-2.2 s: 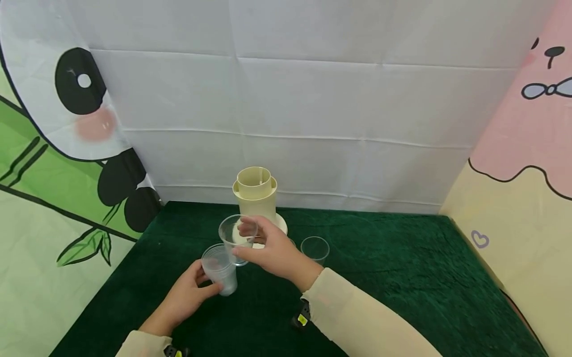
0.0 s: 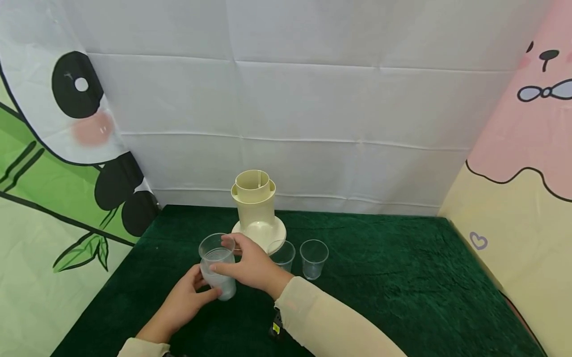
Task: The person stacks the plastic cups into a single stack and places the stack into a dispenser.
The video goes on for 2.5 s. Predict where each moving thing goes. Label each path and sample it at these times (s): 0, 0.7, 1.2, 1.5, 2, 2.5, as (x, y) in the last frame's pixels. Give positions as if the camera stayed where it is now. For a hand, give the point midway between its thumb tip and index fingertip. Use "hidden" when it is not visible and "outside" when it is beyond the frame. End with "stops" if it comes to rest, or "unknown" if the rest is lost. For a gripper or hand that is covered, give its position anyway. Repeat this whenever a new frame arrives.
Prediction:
right hand: (209, 249) (211, 256) (216, 253) (226, 250) (242, 244) (264, 237)

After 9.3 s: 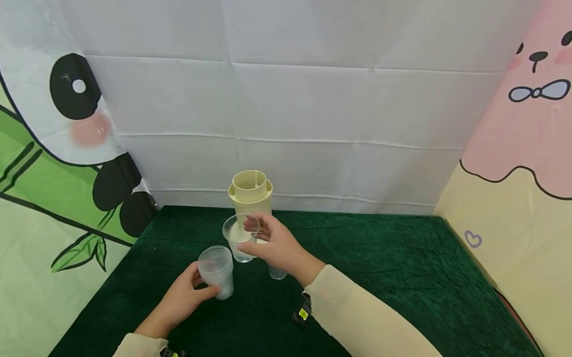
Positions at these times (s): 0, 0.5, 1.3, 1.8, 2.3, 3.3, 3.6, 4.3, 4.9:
clear plastic cup: (241, 237) (222, 235) (209, 246) (211, 251) (213, 257) (215, 263) (215, 264) hidden hidden
right hand: (235, 228) (218, 226) (203, 236) (205, 241) (207, 247) (209, 255) (210, 254) (222, 244) (246, 239)

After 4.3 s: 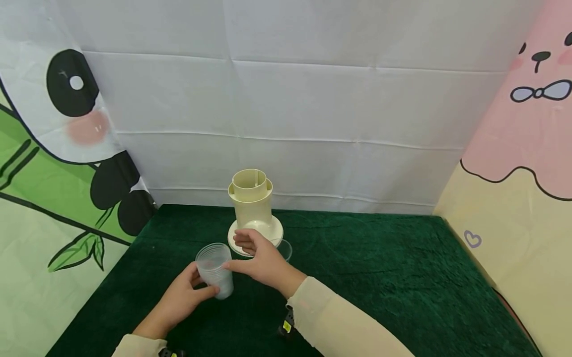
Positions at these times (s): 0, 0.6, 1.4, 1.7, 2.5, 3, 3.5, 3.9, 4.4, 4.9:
clear plastic cup: (282, 252) (282, 252) (282, 252) (282, 252) (282, 252) (278, 261) (277, 258) (274, 256) (266, 249) (254, 246)
right hand: (223, 244) (248, 239) (283, 238) (286, 238) (274, 248) (269, 252) (270, 248) (266, 244) (259, 237) (246, 231)

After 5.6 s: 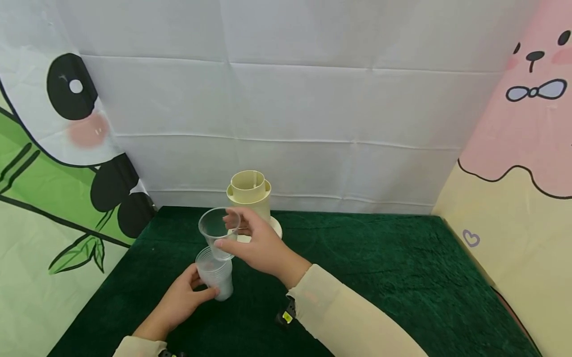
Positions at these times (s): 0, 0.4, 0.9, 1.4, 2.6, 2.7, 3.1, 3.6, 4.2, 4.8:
clear plastic cup: (220, 233) (209, 234) (205, 234) (206, 242) (213, 260) (213, 262) (213, 265) hidden hidden hidden
right hand: (215, 224) (204, 224) (198, 225) (200, 232) (207, 252) (207, 253) (211, 257) (214, 259) (219, 263) (217, 264)

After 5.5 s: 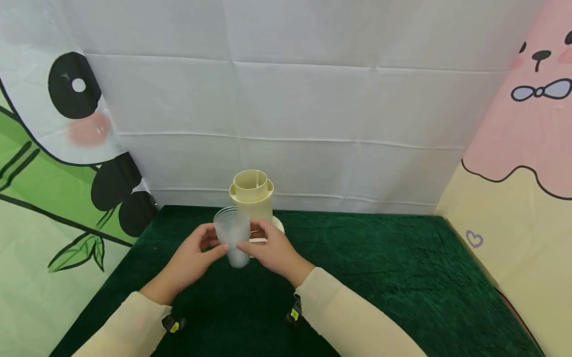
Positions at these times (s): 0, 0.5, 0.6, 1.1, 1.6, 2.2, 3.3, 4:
stack of clear plastic cups: (233, 236) (242, 195) (244, 186) (250, 155) (247, 150) (247, 161) (248, 175) (250, 181)
left hand: (219, 233) (228, 194) (229, 185) (235, 153) (234, 147) (233, 159) (233, 179) (235, 174)
right hand: (233, 230) (242, 192) (244, 183) (249, 151) (246, 145) (244, 157) (246, 178) (249, 173)

